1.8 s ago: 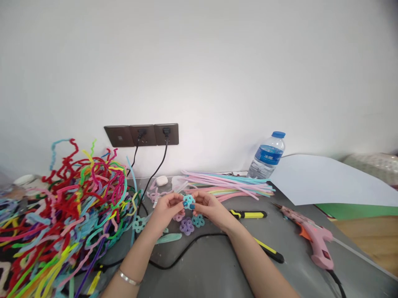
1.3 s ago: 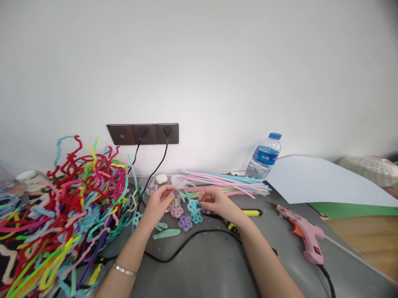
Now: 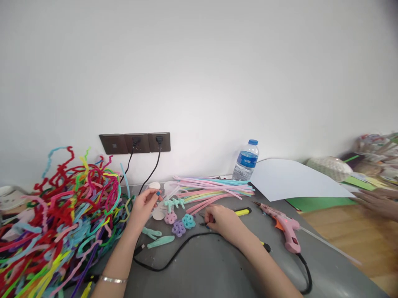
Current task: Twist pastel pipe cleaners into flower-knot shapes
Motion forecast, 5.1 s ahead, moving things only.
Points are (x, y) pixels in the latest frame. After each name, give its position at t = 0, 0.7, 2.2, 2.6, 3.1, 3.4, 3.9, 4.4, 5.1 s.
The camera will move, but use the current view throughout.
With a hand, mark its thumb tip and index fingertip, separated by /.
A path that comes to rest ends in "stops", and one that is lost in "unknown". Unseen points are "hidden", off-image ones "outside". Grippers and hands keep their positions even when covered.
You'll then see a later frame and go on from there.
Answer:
pink pipe cleaner: hidden hidden (191, 182) (179, 187) (166, 148) (190, 195) (232, 171) (238, 203) (241, 185)
pink pipe cleaner: hidden hidden (191, 177) (195, 184) (196, 190) stops
pair of translucent glue sticks: hidden hidden (160, 199) (160, 199) (160, 199) (160, 199) (164, 200) (192, 193) (173, 179)
left hand: (161, 194)/(161, 193) (164, 196)/(164, 195) (176, 202)/(184, 206) (165, 194)/(170, 199) (142, 184)/(150, 185) (177, 208)/(183, 213) (152, 217)/(152, 216) (184, 210)/(190, 216) (165, 192)/(170, 197)
right hand: (215, 225)/(208, 225) (202, 191)/(198, 195) (181, 185)/(181, 192) (190, 180)/(188, 190) (203, 178)/(210, 195) (190, 185)/(187, 193) (205, 174)/(200, 180) (197, 179)/(193, 189) (219, 168)/(210, 170)

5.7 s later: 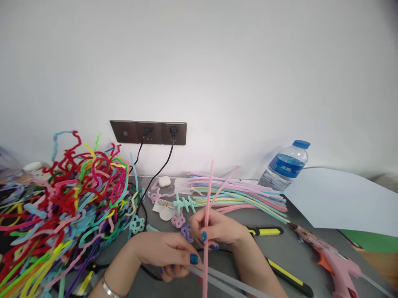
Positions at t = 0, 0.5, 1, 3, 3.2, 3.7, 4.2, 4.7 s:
pink pipe cleaner: (206, 232) (201, 228) (188, 210) (175, 200) (173, 209) (175, 201) (179, 211) (182, 212)
pair of translucent glue sticks: (224, 281) (228, 276) (233, 243) (213, 248) (215, 284) (197, 205) (202, 201) (204, 196)
left hand: (202, 259)/(198, 283) (206, 279)/(196, 281) (198, 243)/(188, 253) (179, 236)/(170, 236) (173, 259)/(161, 255) (174, 210)/(169, 222) (183, 212)/(177, 223) (184, 215)/(183, 223)
right hand: (202, 234)/(205, 240) (191, 224)/(199, 229) (196, 203)/(191, 214) (234, 225)/(207, 243) (208, 185)/(195, 184) (180, 203)/(172, 208) (184, 204)/(181, 208) (184, 203)/(188, 210)

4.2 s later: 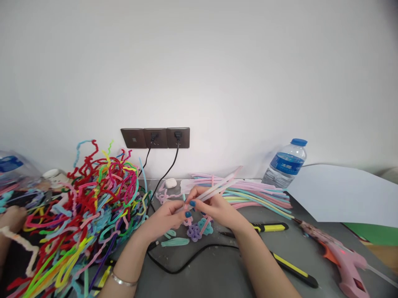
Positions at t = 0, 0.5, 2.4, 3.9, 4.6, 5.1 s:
pink pipe cleaner: (188, 207) (190, 209) (188, 197) (186, 203) (181, 201) (192, 241)
pair of translucent glue sticks: (208, 195) (210, 192) (186, 181) (196, 192) (197, 187) (214, 249)
left hand: (192, 208)/(186, 219) (193, 212)/(192, 219) (181, 195)/(183, 194) (181, 205)/(186, 203) (177, 202)/(182, 207) (188, 244)/(195, 250)
right hand: (192, 201)/(189, 204) (192, 200)/(195, 207) (201, 200)/(197, 207) (204, 206)/(201, 212) (192, 205)/(197, 218) (205, 218)/(204, 228)

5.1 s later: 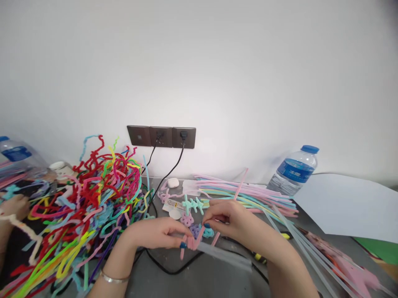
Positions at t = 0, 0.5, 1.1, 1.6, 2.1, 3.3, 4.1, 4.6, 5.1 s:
pink pipe cleaner: (193, 243) (182, 194) (189, 221) (190, 207) (191, 216) (191, 199) (190, 201) (189, 203) (185, 195)
pair of translucent glue sticks: (216, 252) (195, 182) (216, 219) (201, 206) (217, 214) (205, 191) (207, 194) (204, 193) (197, 186)
left hand: (189, 245)/(195, 252) (178, 197)/(181, 190) (184, 225)/(194, 218) (185, 211)/(193, 204) (184, 219)/(194, 210) (183, 206)/(191, 197) (185, 207)/(193, 202) (188, 208)/(196, 195) (182, 200)/(188, 185)
right hand: (208, 221)/(206, 231) (201, 208)/(197, 219) (201, 212)/(202, 222) (210, 209)/(204, 218) (201, 207)/(203, 211) (200, 193)/(198, 205) (194, 200)/(199, 202) (193, 200)/(194, 201) (277, 203)/(281, 208)

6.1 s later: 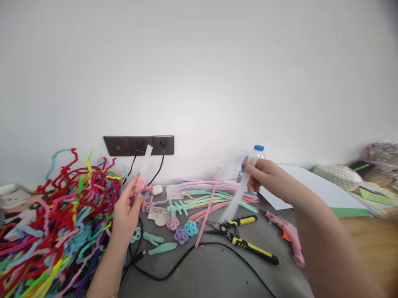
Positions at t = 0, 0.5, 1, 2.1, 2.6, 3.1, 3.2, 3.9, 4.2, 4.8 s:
pink pipe cleaner: (140, 185) (148, 187) (172, 200) (182, 198) (186, 201) (196, 190) (202, 188) (186, 197) (184, 198) (182, 200)
pair of translucent glue sticks: (144, 167) (154, 171) (180, 187) (191, 188) (194, 191) (187, 194) (184, 197) (153, 203) stops
bunch of translucent glue sticks: (239, 193) (183, 195) hidden hidden hidden hidden hidden hidden hidden hidden
left hand: (142, 191)/(139, 175) (149, 193)/(148, 177) (170, 206)/(174, 190) (173, 206)/(170, 191) (176, 209)/(174, 192) (170, 208)/(172, 193) (168, 208)/(171, 194) (165, 202)/(168, 202) (179, 205)/(177, 204) (177, 199)/(176, 203)
right hand: (238, 170)/(246, 178) (194, 184)/(198, 180) (176, 195)/(170, 196) (177, 198)/(170, 202) (175, 207)/(176, 206) (188, 195)/(189, 194) (191, 191)/(193, 192) (176, 197)/(177, 199) (175, 194)/(174, 201) (177, 194)/(173, 201)

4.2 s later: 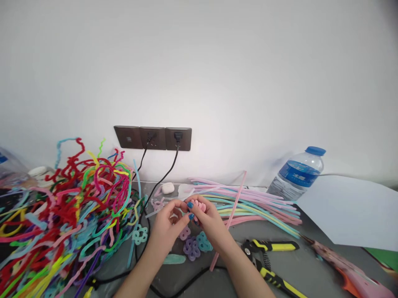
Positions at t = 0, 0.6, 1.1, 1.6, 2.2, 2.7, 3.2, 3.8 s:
pink pipe cleaner: (198, 206) (195, 208) (191, 211) (193, 215) (191, 209) (185, 206) (191, 204) (191, 205)
left hand: (191, 213)/(188, 211) (189, 206)/(188, 209) (192, 209)/(190, 211) (196, 222)/(194, 219) (187, 212)/(187, 213) (181, 207)/(183, 209) (184, 208)/(185, 208) (187, 212)/(183, 204)
right hand: (187, 201)/(186, 207) (189, 201)/(184, 207) (191, 204)/(178, 203) (195, 202)/(179, 203) (200, 195)/(185, 198) (197, 210)/(196, 210) (198, 204)/(199, 205) (197, 206)/(200, 207)

